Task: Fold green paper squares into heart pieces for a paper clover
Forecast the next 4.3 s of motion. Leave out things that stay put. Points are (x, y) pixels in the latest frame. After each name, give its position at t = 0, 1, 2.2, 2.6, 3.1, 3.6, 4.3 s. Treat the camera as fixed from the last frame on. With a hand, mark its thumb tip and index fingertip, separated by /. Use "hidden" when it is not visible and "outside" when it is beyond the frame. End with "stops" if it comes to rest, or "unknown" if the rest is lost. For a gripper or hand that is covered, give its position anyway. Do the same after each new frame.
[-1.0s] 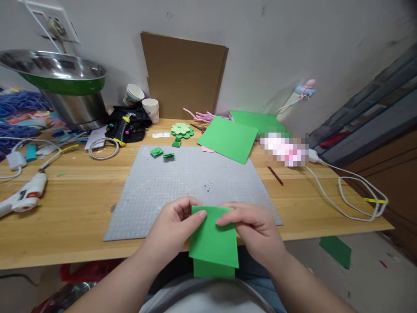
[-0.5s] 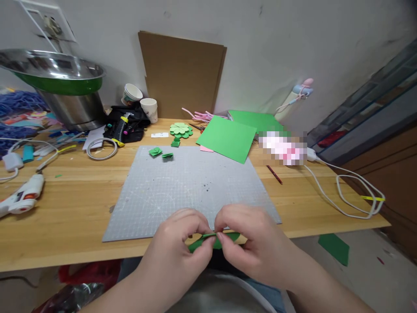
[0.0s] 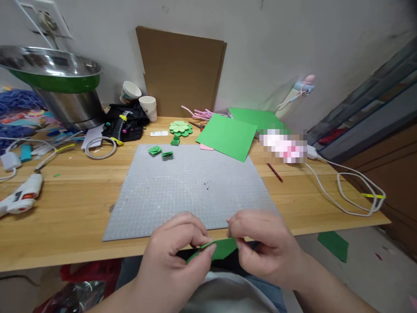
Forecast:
green paper strip: (218, 250) (217, 252) (206, 179) (214, 183) (215, 183) (216, 187) (226, 170)
left hand: (208, 243)/(208, 258) (197, 237)/(201, 248) (187, 165)/(190, 165) (187, 179)/(193, 173) (188, 181)/(195, 171) (187, 183)/(195, 172) (191, 187)/(187, 170)
right hand: (241, 242)/(240, 253) (223, 235)/(224, 249) (209, 176)/(200, 174) (217, 173)/(214, 174) (227, 173)/(233, 171) (231, 178)/(238, 179) (247, 164)/(247, 163)

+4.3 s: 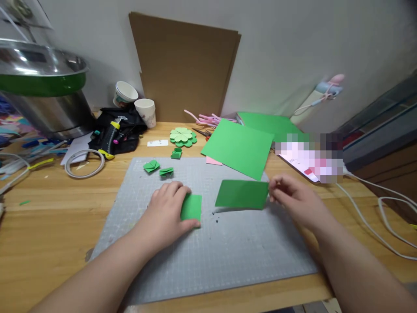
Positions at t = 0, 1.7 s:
green paper strip: (242, 194) (272, 130)
large green paper sheet: (238, 148) (262, 126)
right hand: (270, 189)/(270, 188) (282, 108)/(281, 108)

